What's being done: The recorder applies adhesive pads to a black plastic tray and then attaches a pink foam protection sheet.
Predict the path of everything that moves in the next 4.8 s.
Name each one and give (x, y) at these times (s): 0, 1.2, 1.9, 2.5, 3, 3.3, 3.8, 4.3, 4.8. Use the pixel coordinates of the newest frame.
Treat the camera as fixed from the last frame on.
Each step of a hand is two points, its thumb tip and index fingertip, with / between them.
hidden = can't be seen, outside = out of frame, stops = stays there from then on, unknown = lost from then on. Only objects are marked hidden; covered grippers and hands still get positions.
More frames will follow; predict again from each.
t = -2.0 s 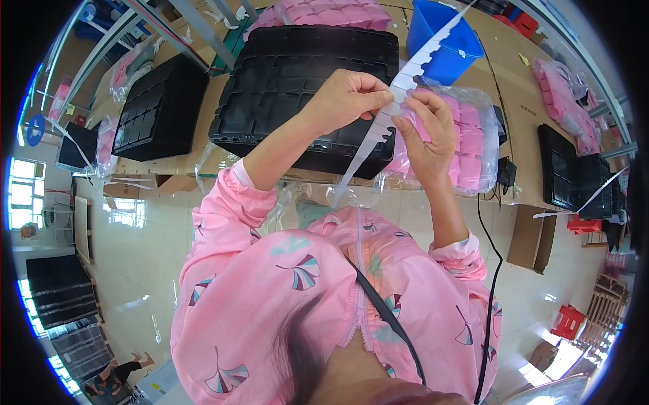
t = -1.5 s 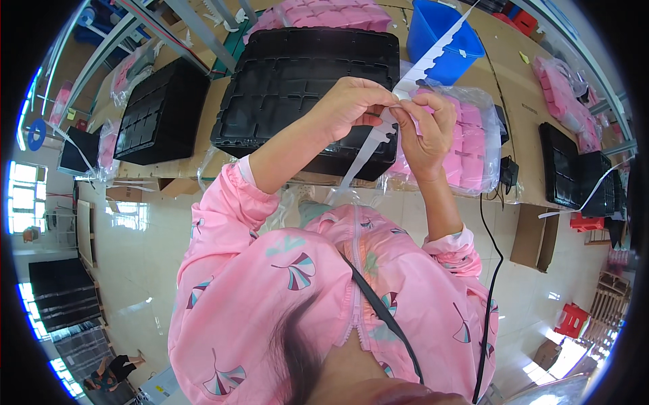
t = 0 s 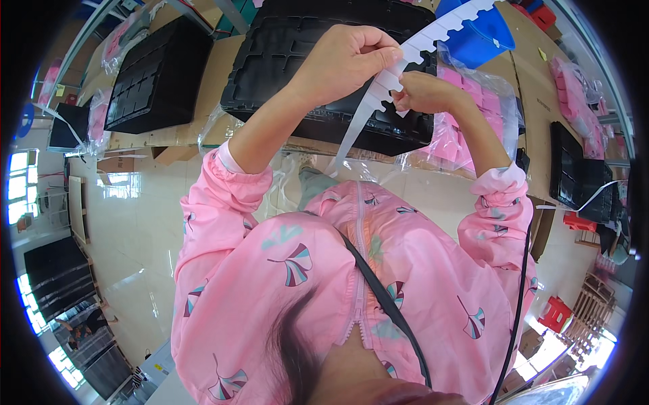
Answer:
white notched adhesive pad strip: (393, 69) (421, 62) (429, 60) (413, 36) (384, 16) (379, 9) (371, 5) (370, 5) (387, 10)
left hand: (399, 56)/(398, 58) (412, 63)/(410, 67) (419, 67)/(413, 67) (406, 39)/(403, 43) (374, 18)/(374, 22) (368, 13)/(369, 16) (358, 5)/(363, 11) (356, 9)/(360, 12) (378, 10)/(379, 16)
right hand: (401, 111)/(407, 106) (434, 97)/(445, 86) (413, 88)/(420, 86) (430, 72)/(435, 68) (421, 29)/(422, 30) (416, 21)/(417, 21) (424, 24)/(418, 24) (422, 26)/(419, 23) (433, 22)/(434, 16)

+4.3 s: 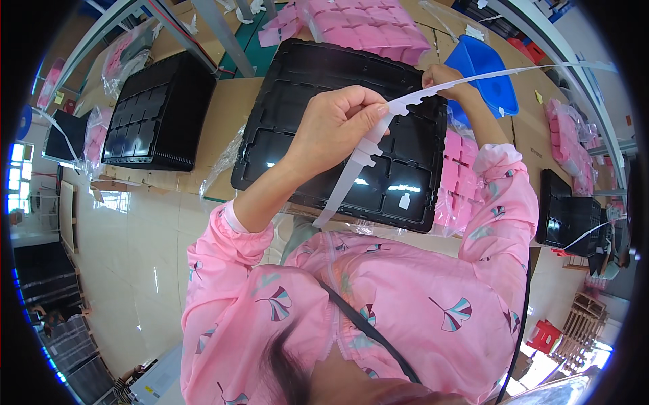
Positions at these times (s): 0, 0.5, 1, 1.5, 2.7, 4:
white notched adhesive pad strip: (398, 105) (413, 111) (431, 125) (432, 124) (426, 160) (439, 137)
small white adhesive pad: hidden hidden hidden (421, 166) (299, 58) (297, 56)
left hand: (384, 111)/(385, 109) (405, 114)/(403, 114) (423, 130)/(419, 128) (423, 128)/(417, 126) (397, 160)/(399, 154) (435, 138)/(431, 133)
right hand: (432, 91)/(429, 88) (450, 108)/(452, 100) (398, 164)/(411, 157) (408, 165)/(412, 168) (304, 55)/(305, 55) (404, 180)/(419, 171)

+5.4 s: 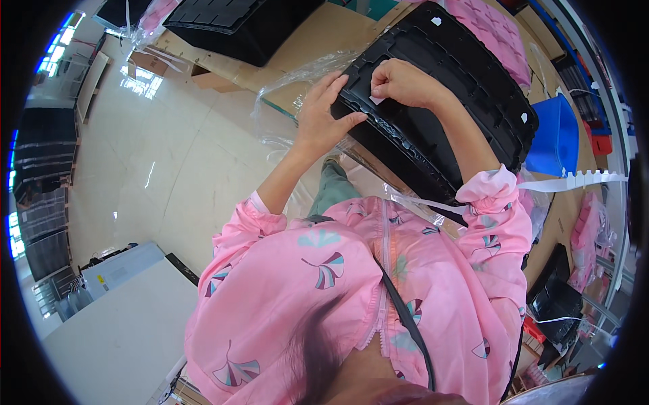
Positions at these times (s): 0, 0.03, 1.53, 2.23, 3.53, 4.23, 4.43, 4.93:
small white adhesive pad: (477, 195) (477, 195) (477, 195) (477, 195) (472, 194) (474, 194) (471, 194) (474, 169)
small white adhesive pad: (377, 99) (377, 100) (373, 94) (376, 96) (440, 149) (442, 148) (441, 150) (463, 165)
left hand: (361, 118)/(344, 78) (362, 118)/(345, 78) (376, 84)/(373, 84) (373, 92)/(369, 89) (439, 145)/(435, 144) (441, 148)/(438, 143) (439, 147)/(437, 143) (465, 152)/(470, 159)
right hand: (376, 94)/(379, 91) (376, 94)/(379, 91) (487, 176)/(489, 169) (485, 180)/(485, 173) (481, 192)/(480, 191) (479, 194)/(480, 194) (476, 197)/(476, 196) (476, 177)/(476, 175)

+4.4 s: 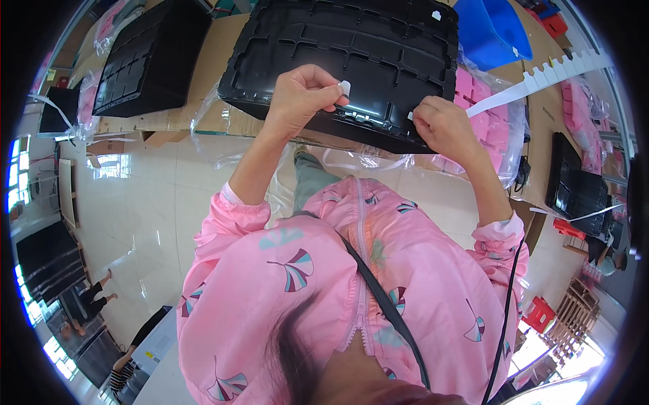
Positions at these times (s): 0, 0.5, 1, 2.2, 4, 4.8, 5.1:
small white adhesive pad: (411, 115) (386, 87) hidden hidden hidden hidden hidden
small white adhesive pad: (436, 15) (436, 15) (436, 15) (436, 15) (435, 22) (420, 18) (424, 13)
small white adhesive pad: outside outside outside outside (356, 27) (371, 28) hidden
small white adhesive pad: (345, 88) (377, 90) hidden hidden hidden hidden hidden
left hand: (341, 87)/(338, 84) (371, 76)/(384, 80) outside outside (354, 23)/(355, 21) (371, 21)/(376, 23) (427, 6)/(426, 18)
right hand: (421, 116)/(421, 116) (398, 94)/(398, 92) (409, 34)/(406, 30) (424, 48)/(423, 46) (443, 22)/(443, 22) (429, 27)/(431, 28) (424, 24)/(424, 20)

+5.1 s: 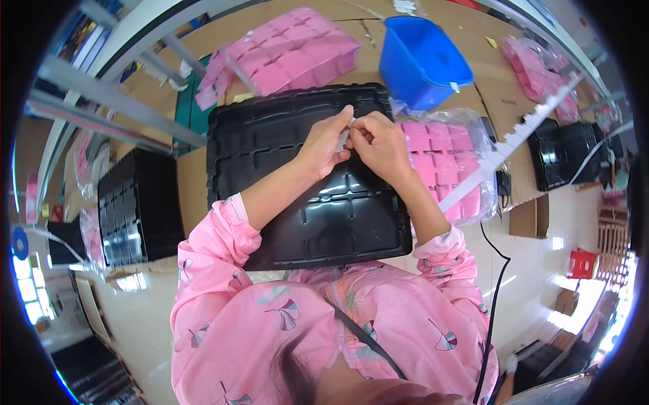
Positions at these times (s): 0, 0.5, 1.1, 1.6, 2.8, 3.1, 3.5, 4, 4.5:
pink foam protection sheet: (438, 167) (438, 167) (444, 161) (435, 161) (431, 163) (350, 171) (321, 164) (314, 158) (307, 170)
left hand: (351, 111)/(356, 122) (431, 41)/(430, 43) (414, 48)/(417, 49) (402, 107)/(408, 103) (397, 137)/(410, 151) (327, 162)/(329, 140) (268, 173)/(265, 154) (250, 181)/(248, 165) (262, 174)/(235, 134)
right hand: (356, 132)/(354, 127) (445, 158)/(445, 151) (421, 169)/(427, 168) (421, 168)/(422, 167) (451, 127)/(446, 127) (371, 125)/(375, 115) (385, 172)/(404, 141) (396, 200)/(392, 172) (396, 199)/(390, 188)

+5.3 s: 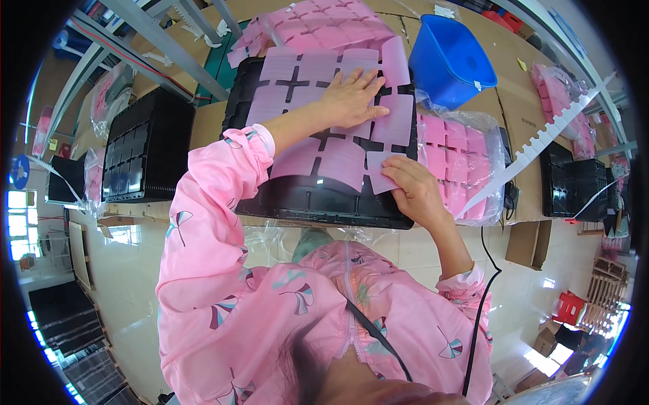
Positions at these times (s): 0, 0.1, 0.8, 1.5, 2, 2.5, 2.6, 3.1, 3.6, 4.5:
pink foam protection sheet: (330, 111) (327, 110) (320, 121) (310, 127) (319, 123) (319, 131) (319, 132) (318, 126) (304, 132) (304, 132)
right hand: (397, 186)/(388, 171) (395, 184)/(384, 168) (399, 172)/(391, 162) (392, 168)/(385, 162) (390, 175)/(382, 164) (389, 194)/(383, 180) (387, 200)/(382, 185) (371, 100)/(377, 87) (363, 94)/(383, 75) (369, 114)/(395, 91)

